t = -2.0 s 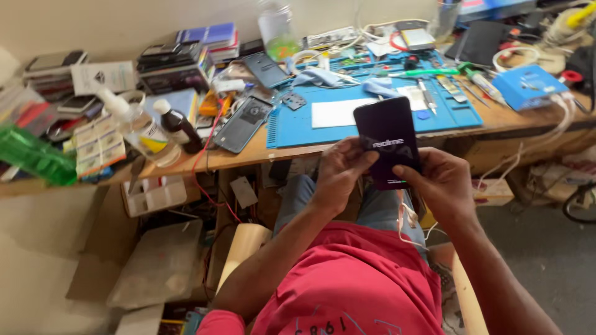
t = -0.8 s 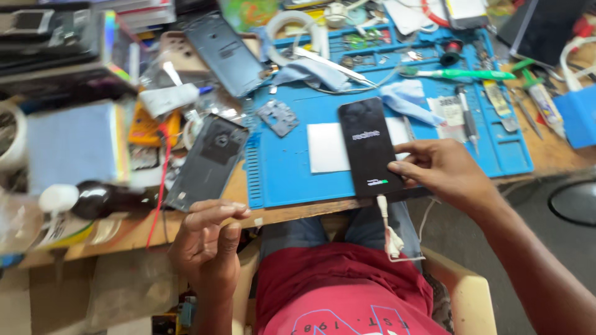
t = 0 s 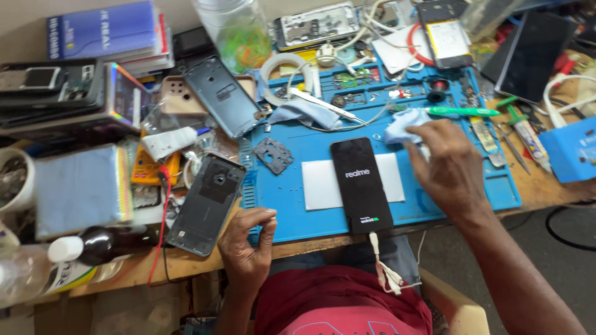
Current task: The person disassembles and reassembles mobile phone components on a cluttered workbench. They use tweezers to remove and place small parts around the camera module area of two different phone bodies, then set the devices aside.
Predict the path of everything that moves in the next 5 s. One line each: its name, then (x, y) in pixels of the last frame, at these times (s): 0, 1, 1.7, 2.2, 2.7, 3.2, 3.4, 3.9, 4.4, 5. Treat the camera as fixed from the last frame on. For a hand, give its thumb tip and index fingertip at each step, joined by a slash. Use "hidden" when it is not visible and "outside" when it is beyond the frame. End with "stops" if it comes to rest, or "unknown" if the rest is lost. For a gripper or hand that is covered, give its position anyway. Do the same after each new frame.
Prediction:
dark gray phone back cover: (206, 205) (206, 205) (206, 205) (206, 205) (206, 205) (206, 205) (206, 205) (206, 205) (206, 205) (208, 179)
blue-gray phone back cover: (223, 97) (223, 97) (223, 97) (223, 97) (217, 83) (221, 86) (216, 88) (315, 140) (446, 141) (440, 134)
left hand: (276, 220)/(271, 213) (242, 195)/(236, 182) (265, 100)/(263, 96) (275, 113)/(258, 100) (248, 90)/(242, 88) (236, 116)/(240, 124) (237, 134)/(240, 134) (302, 208)/(317, 192) (292, 192)/(277, 161) (227, 207)/(213, 181)
right hand: (410, 146)/(411, 130) (344, 122)/(344, 105) (377, 141)/(380, 139) (377, 144)/(380, 141) (376, 143)/(378, 139) (375, 144)/(376, 140) (377, 148)/(377, 138) (390, 200)/(390, 170) (425, 171)/(431, 137) (420, 161)/(421, 135)

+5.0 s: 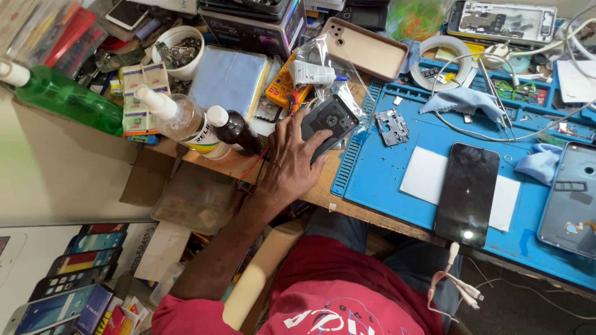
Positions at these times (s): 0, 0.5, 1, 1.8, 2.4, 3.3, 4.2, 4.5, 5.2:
dark gray phone back cover: (324, 128) (448, 108) (452, 121) (417, 105) (415, 103) (437, 105) (443, 89) (445, 87) (438, 87)
left hand: (324, 159)/(327, 131) (420, 145)/(425, 96) (445, 96)/(456, 95) (404, 79)/(418, 66) (400, 79)/(413, 61) (415, 92)/(425, 45) (418, 89)/(424, 77) (418, 87)/(425, 74) (421, 91)/(427, 84)
right hand: (547, 211)/(566, 186) (483, 114)/(481, 95) (494, 94)/(493, 77) (553, 221)/outside (537, 233)/outside (539, 201)/outside (461, 100)/(458, 85) (464, 96)/(459, 84) (452, 105)/(448, 101)

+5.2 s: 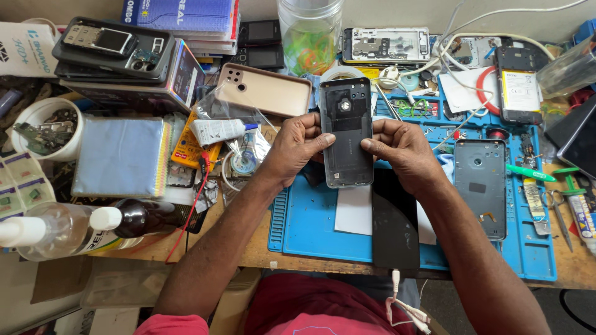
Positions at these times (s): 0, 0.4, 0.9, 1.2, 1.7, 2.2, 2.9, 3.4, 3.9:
dark gray phone back cover: (347, 133) (345, 132) (321, 152) (326, 156) (328, 140) (328, 140) (330, 143) (336, 142) (341, 150)
blue-gray phone back cover: (481, 188) (481, 188) (481, 188) (480, 188) (393, 172) (391, 172) (486, 166) (482, 175) (478, 180)
left hand: (333, 138)/(338, 128) (331, 139)/(336, 125) (312, 149)/(312, 119) (325, 140)/(323, 123) (375, 176)/(378, 178) (374, 175)/(374, 178) (320, 128)/(319, 111) (323, 129)/(322, 109) (324, 139)/(325, 111)
right hand: (364, 144)/(361, 138) (359, 142)/(356, 132) (511, 198)/(524, 188) (499, 195)/(504, 186) (414, 181)/(410, 171) (414, 181)/(410, 171) (503, 170)/(506, 157) (497, 180)/(507, 167) (365, 164)/(368, 138)

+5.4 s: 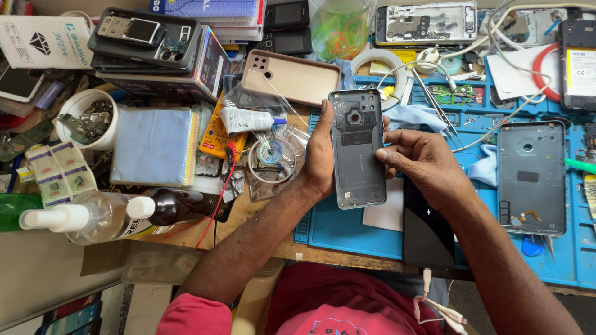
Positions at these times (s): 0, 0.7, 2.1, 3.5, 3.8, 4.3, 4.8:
dark gray phone back cover: (359, 149) (357, 154) (334, 143) (317, 224) (317, 229) (327, 251) (330, 250)
metal tweezers: (433, 102) (433, 102) (433, 102) (445, 111) (510, 155) (411, 260) (408, 257)
left hand: (320, 103)/(376, 110) (321, 108)/(364, 117) (299, 99)/(343, 108) (277, 181)/(314, 163) (281, 180)/(318, 165) (302, 196)/(339, 185) (306, 195)/(346, 186)
right hand: (380, 155)/(373, 145) (387, 142)/(390, 133) outside (463, 130)/(455, 95) (505, 168)/(513, 135) (366, 245)/(359, 229) (364, 247)/(355, 228)

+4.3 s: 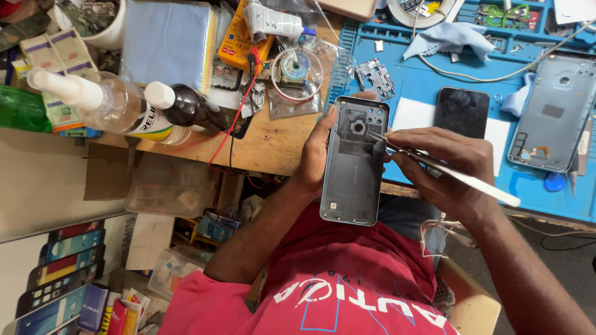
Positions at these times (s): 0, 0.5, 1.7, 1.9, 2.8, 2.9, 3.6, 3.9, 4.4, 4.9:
metal tweezers: (443, 168) (440, 165) (434, 169) (443, 164) (397, 182) (397, 181) (402, 183) (398, 183) (403, 183) (396, 184)
left hand: (332, 105)/(372, 97) (336, 105)/(378, 98) (335, 108)/(376, 102) (335, 106)/(378, 106) (319, 108)/(356, 95) (320, 108)/(357, 96) stops
right hand: (395, 156)/(392, 137) (393, 158)/(389, 135) (384, 157)/(383, 141) (388, 153)/(387, 136) (366, 149)/(369, 138) (365, 148)/(368, 138) (370, 151)/(373, 140) (368, 152)/(371, 141) (372, 152)/(376, 141) (368, 154)/(372, 141)

